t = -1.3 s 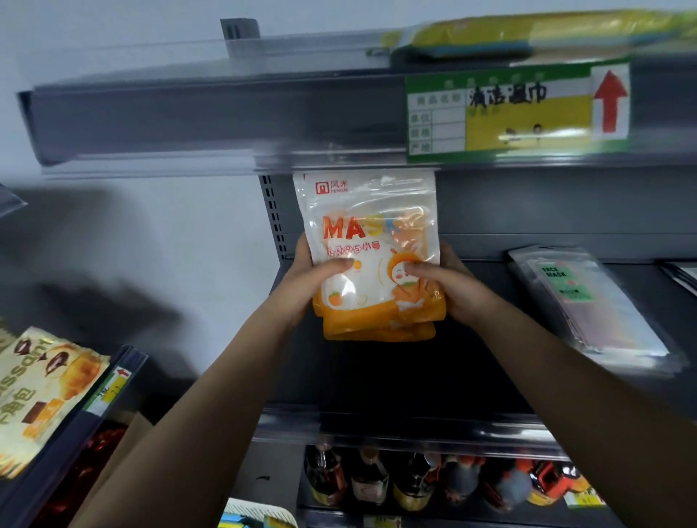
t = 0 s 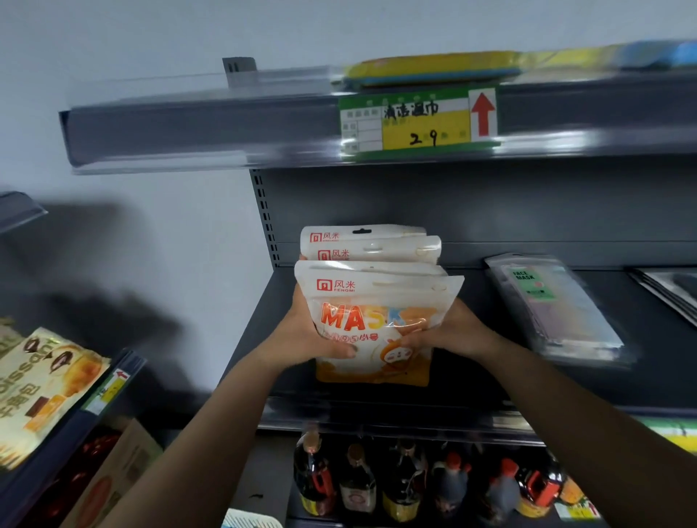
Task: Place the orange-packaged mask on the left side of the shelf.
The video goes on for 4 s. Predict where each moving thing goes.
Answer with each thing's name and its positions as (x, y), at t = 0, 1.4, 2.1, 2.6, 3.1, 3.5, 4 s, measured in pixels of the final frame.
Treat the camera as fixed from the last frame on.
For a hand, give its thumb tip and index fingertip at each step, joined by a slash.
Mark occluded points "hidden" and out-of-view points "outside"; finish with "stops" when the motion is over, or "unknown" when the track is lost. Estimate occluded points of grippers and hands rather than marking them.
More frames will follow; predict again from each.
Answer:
orange and white mask packets: (376, 321) (383, 262) (388, 260) (392, 261) (393, 259) (397, 257) (383, 261)
orange and white mask packets: (370, 245) (378, 323) (379, 319) (387, 311) stops
left hand: (354, 353)/(336, 292) (355, 240)/(365, 255) (356, 256)/(361, 251) (362, 254)/(356, 249) (366, 258)/(357, 252) (371, 255)/(364, 251) (353, 262)/(354, 259)
right hand: (405, 350)/(400, 304) (368, 332)/(354, 285) (378, 335)/(358, 295) (405, 352)/(380, 329) (393, 342)/(374, 327) (419, 329)/(408, 315) (425, 256)/(408, 276)

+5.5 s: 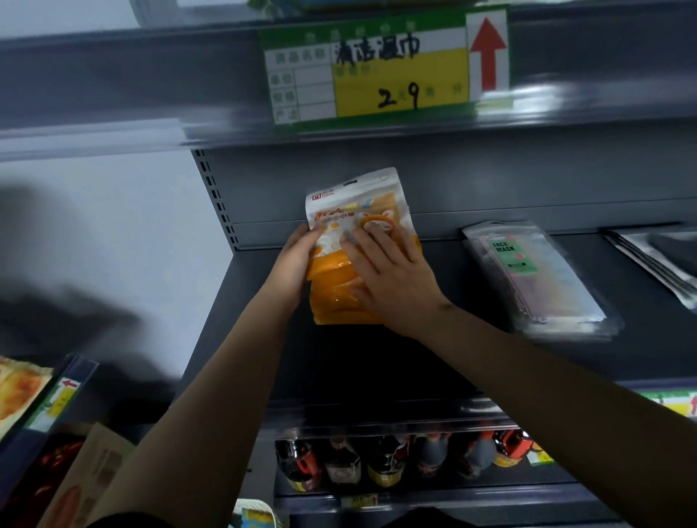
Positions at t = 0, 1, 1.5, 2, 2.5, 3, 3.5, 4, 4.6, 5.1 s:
orange and white mask packets: (359, 229) (344, 246) (327, 310) (304, 305) (248, 279) (271, 264) (264, 269) stops
orange and white mask packets: (351, 299) (363, 319) (336, 217) (373, 258) (373, 258) (353, 260) (367, 260) (377, 261) (374, 261) (382, 268)
left hand: (322, 227)/(327, 225) (330, 265)/(311, 238) (329, 343)/(274, 267) (305, 360)/(262, 297) (244, 311)/(224, 285) (255, 264)/(218, 251) (362, 309)/(355, 260) (361, 312)/(345, 252) (350, 309)/(328, 262) (330, 317)/(326, 303)
right hand: (353, 291)/(354, 241) (374, 250)/(393, 242) (348, 320)/(368, 257) (325, 349)/(345, 284) (264, 310)/(307, 236) (331, 262)/(347, 234) (382, 260)/(401, 255) (406, 256)/(406, 255) (389, 244)/(389, 246) (394, 265)/(397, 265)

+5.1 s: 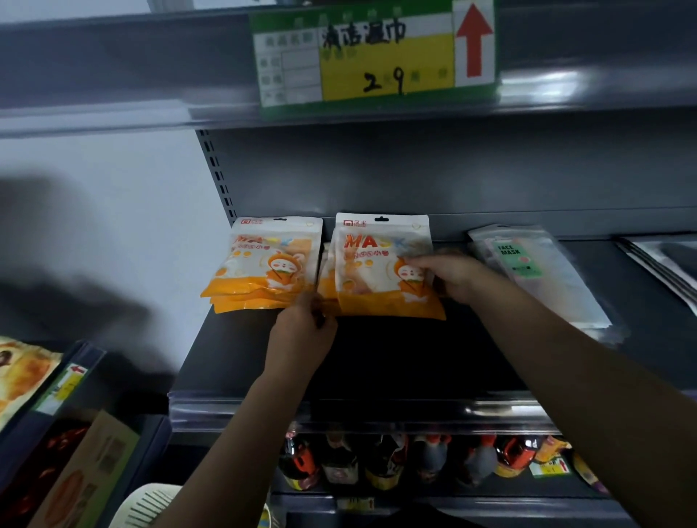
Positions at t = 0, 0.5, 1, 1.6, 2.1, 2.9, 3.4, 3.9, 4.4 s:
orange and white mask packets: (382, 267) (385, 266) (407, 277) (414, 284) (416, 287) (414, 286) (415, 261) (402, 260) (406, 255)
left hand: (329, 314)/(326, 299) (340, 307)/(335, 290) (368, 276)/(344, 276) (384, 313)/(374, 279) (388, 321)/(370, 262) (388, 315)/(339, 241) (400, 263)/(387, 264) (381, 260)/(370, 262) (394, 267)/(377, 247)
right hand: (396, 264)/(399, 265) (389, 263)/(395, 265) (408, 285)/(424, 259) (442, 322)/(441, 264) (445, 334)/(446, 274) (435, 315)/(444, 258) (431, 255)/(432, 263) (407, 346)/(400, 277) (409, 316)/(401, 276)

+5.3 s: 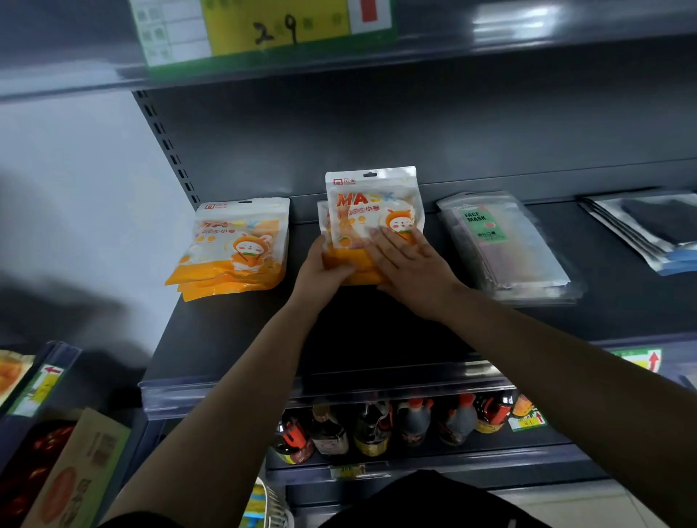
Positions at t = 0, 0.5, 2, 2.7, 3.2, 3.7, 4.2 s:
orange and white mask packets: (234, 248) (234, 248) (228, 246) (216, 210) (348, 178) (370, 202) (365, 203)
orange and white mask packets: (374, 226) (377, 231) (367, 255) stops
left hand: (355, 261)/(338, 233) (355, 230)/(331, 218) (194, 249)/(173, 239) (204, 251)/(189, 230) (321, 191)/(315, 180) (341, 203)/(334, 202) (339, 192)/(341, 200)
right hand: (383, 289)/(381, 252) (386, 233)/(410, 203) (213, 251)/(266, 235) (234, 242)/(278, 216) (363, 192)/(390, 183) (380, 207)/(391, 199) (376, 244)/(383, 185)

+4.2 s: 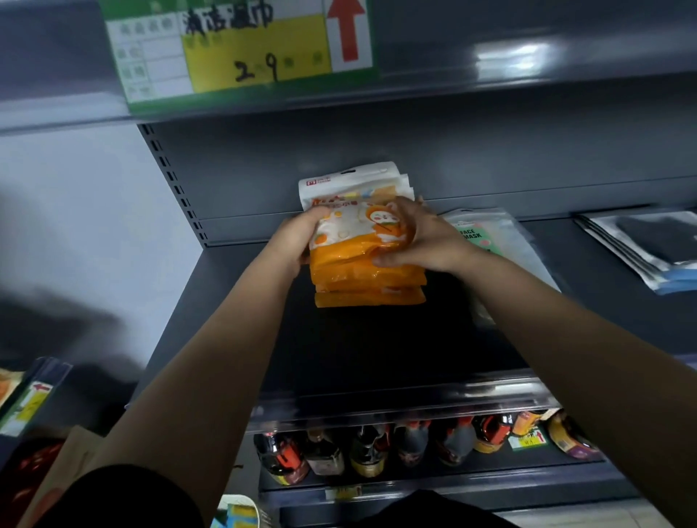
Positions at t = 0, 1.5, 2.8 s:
left hand: (333, 210)/(336, 217) (326, 218)/(330, 222) (331, 209)/(323, 201)
right hand: (369, 263)/(377, 203) (367, 254)/(369, 201) (381, 250)/(392, 195)

